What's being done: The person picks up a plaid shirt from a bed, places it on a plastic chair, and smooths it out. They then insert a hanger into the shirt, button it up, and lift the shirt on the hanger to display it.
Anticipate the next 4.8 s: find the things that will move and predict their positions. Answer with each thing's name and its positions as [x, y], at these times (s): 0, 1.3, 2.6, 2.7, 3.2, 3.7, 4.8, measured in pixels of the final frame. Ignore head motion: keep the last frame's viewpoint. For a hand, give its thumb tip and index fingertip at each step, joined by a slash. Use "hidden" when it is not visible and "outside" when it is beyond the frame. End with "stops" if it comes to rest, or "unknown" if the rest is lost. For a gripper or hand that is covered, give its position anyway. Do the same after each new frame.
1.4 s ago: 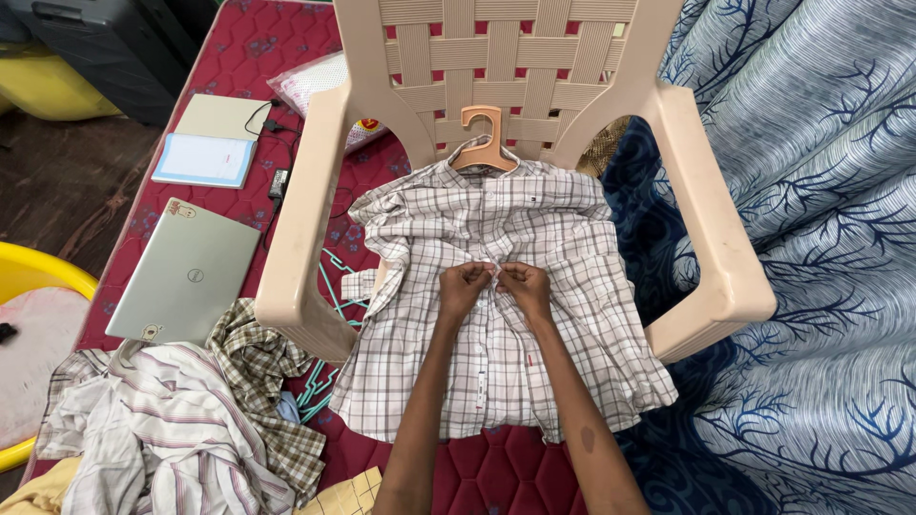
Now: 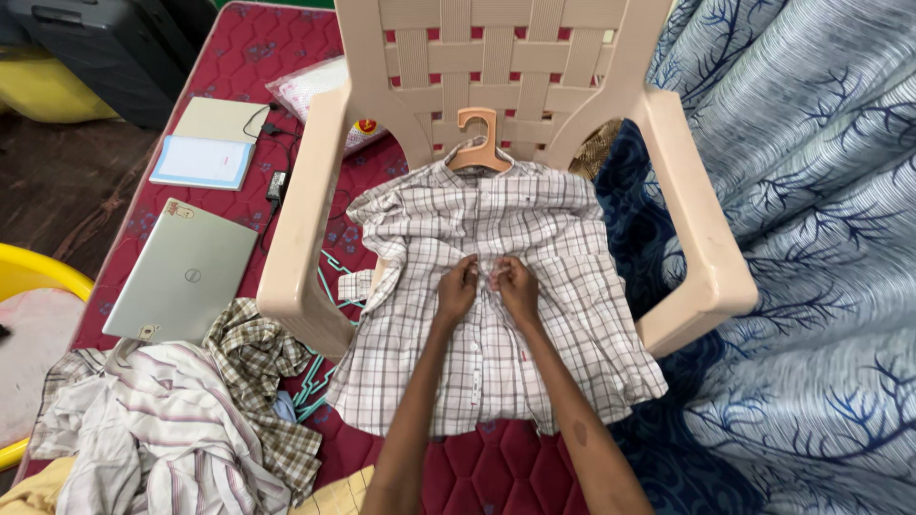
white plaid shirt: [487, 293] [488, 265] [485, 253] stops
left hand: [475, 269]/[476, 256] [459, 265]/[459, 241] [485, 262]/[483, 258] stops
right hand: [501, 271]/[496, 261] [506, 275]/[515, 246] [495, 266]/[494, 262] [495, 267]/[493, 262] [493, 268]/[494, 260] [503, 260]/[503, 254] [499, 271]/[495, 270]

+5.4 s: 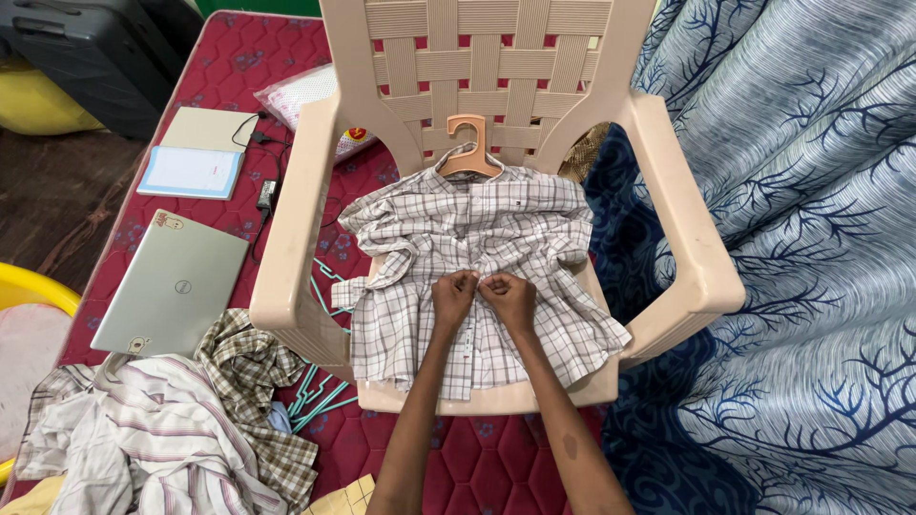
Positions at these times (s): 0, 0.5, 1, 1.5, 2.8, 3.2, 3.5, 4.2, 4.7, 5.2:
left hand: [476, 272]/[474, 274] [476, 274]/[473, 271] [460, 306]/[453, 287] [459, 292]/[445, 267] [470, 291]/[466, 293] [478, 296]/[477, 294] stops
right hand: [481, 284]/[486, 282] [480, 283]/[487, 282] [509, 308]/[508, 290] [498, 294]/[507, 266] [507, 288]/[513, 290] [491, 294]/[489, 295] stops

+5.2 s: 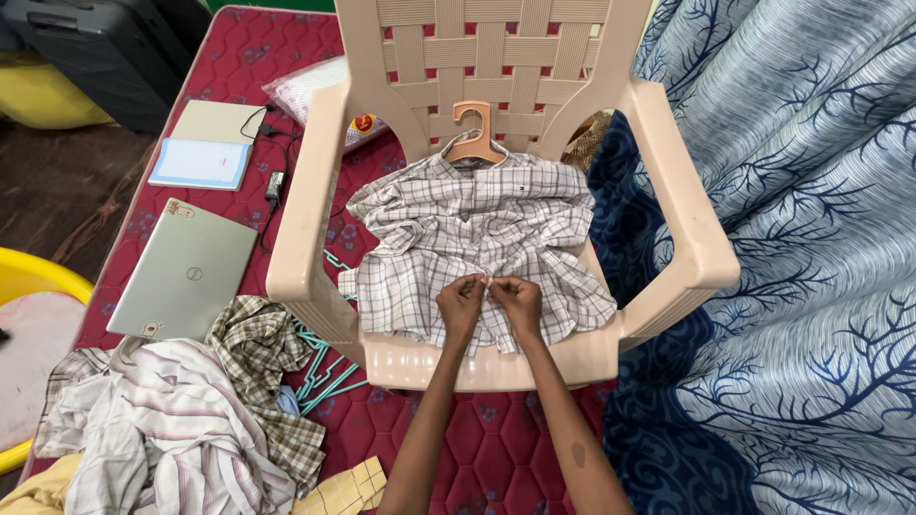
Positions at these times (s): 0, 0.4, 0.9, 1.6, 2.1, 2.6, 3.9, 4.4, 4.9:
white plaid shirt: [478, 246] [480, 246] [478, 247] [478, 248] [480, 248] [477, 250] [490, 244] [527, 270] [556, 318]
orange plastic hanger: [475, 147] [475, 147] [475, 147] [475, 147] [475, 147] [475, 147] [477, 132] [555, 158] [664, 133]
left hand: [483, 279]/[480, 275] [483, 278]/[480, 273] [481, 275]/[479, 280] [480, 275]/[477, 283] [471, 280]/[464, 270] [478, 287]/[473, 276] [484, 192]/[471, 162] [521, 216]/[531, 194] [563, 256]/[571, 230]
right hand: [491, 284]/[489, 282] [491, 282]/[490, 280] [487, 291]/[486, 285] [485, 291]/[488, 287] [477, 295]/[484, 302] [490, 289]/[487, 292] [483, 112]/[479, 113] [549, 58]/[544, 83] outside

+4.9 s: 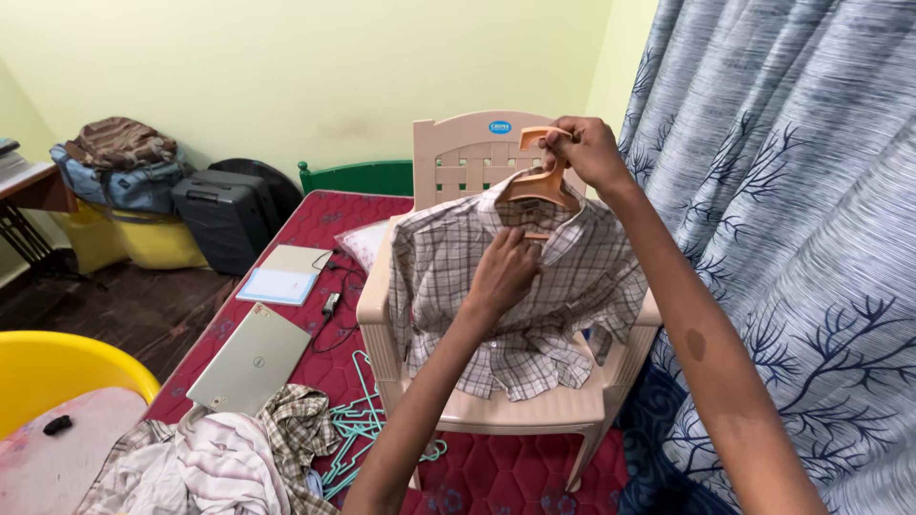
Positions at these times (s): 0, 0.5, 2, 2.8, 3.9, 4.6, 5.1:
white plaid shirt: [522, 293] [539, 270] [522, 273] [520, 275] [500, 305] [500, 290] [501, 287]
orange plastic hanger: [542, 186] [578, 148] [561, 166] [553, 175] [521, 212] [498, 183] [475, 187]
left hand: [525, 264]/[527, 251] [493, 204]/[476, 181] [436, 172]/[432, 181] [465, 194]/[456, 187] [467, 246]/[462, 240] [440, 228]/[440, 224] [428, 225]/[429, 226]
right hand: [548, 131]/[544, 147] [595, 88]/[585, 100] [574, 100]/[571, 124] [563, 119]/[561, 133] [537, 233]/[561, 243] [546, 245]/[540, 228] [639, 204]/[632, 207]

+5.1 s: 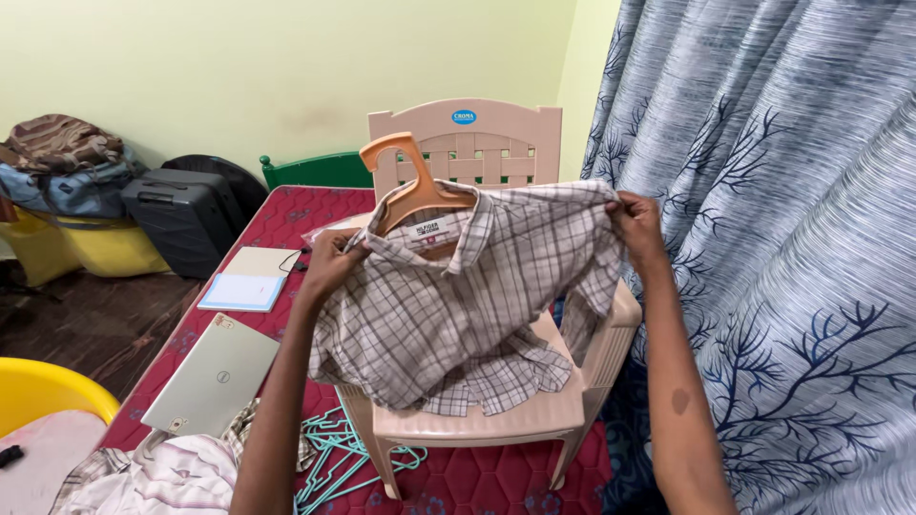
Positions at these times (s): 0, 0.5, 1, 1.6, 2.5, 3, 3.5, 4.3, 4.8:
white plaid shirt: [458, 303] [456, 312] [459, 306] [464, 310] [456, 304] [458, 301] [464, 304] [484, 291] [478, 307]
orange plastic hanger: [424, 196] [440, 202] [440, 193] [460, 197] [467, 198] [437, 195] [431, 196] [481, 139] [474, 129]
left hand: [372, 242]/[374, 242] [387, 251]/[382, 250] [386, 243]/[382, 240] [403, 247]/[400, 238] [415, 244]/[411, 236] [382, 248]/[386, 246] [376, 241]/[384, 237] [309, 229]/[316, 217] [240, 228]/[287, 245]
right hand: [602, 205]/[595, 208] [504, 234]/[509, 239] [509, 227]/[513, 240] [524, 232]/[528, 233] [475, 236]/[489, 250] [579, 206]/[572, 211] [579, 198]/[576, 182] [592, 157]/[581, 152] [598, 144]/[590, 159]

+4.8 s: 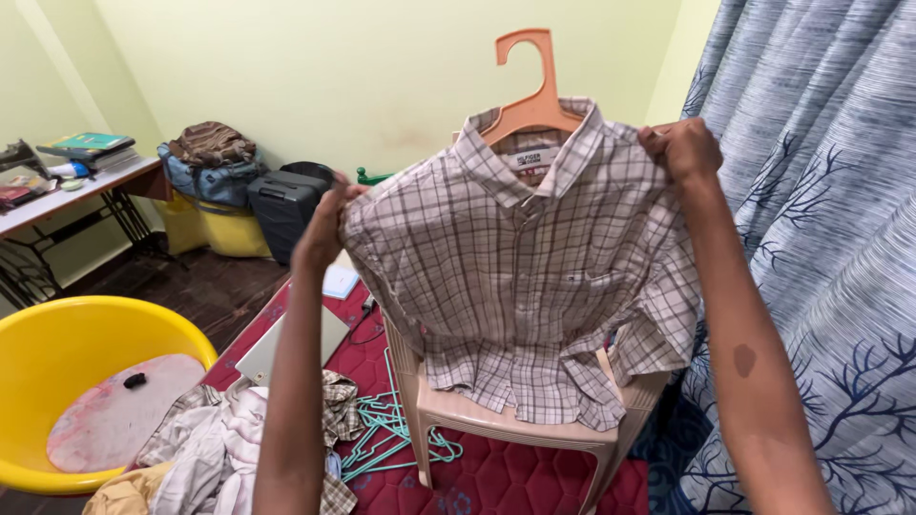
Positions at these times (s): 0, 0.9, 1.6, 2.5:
white plaid shirt: [522, 272] [522, 264] [389, 287] outside
orange plastic hanger: [537, 112] [537, 93] [289, 115] outside
left hand: [339, 179]/[372, 199] [403, 167]/[403, 168] [139, 231]/[152, 235] unknown
right hand: [653, 133]/[644, 147] [640, 118]/[643, 141] [420, 131]/[412, 130] outside

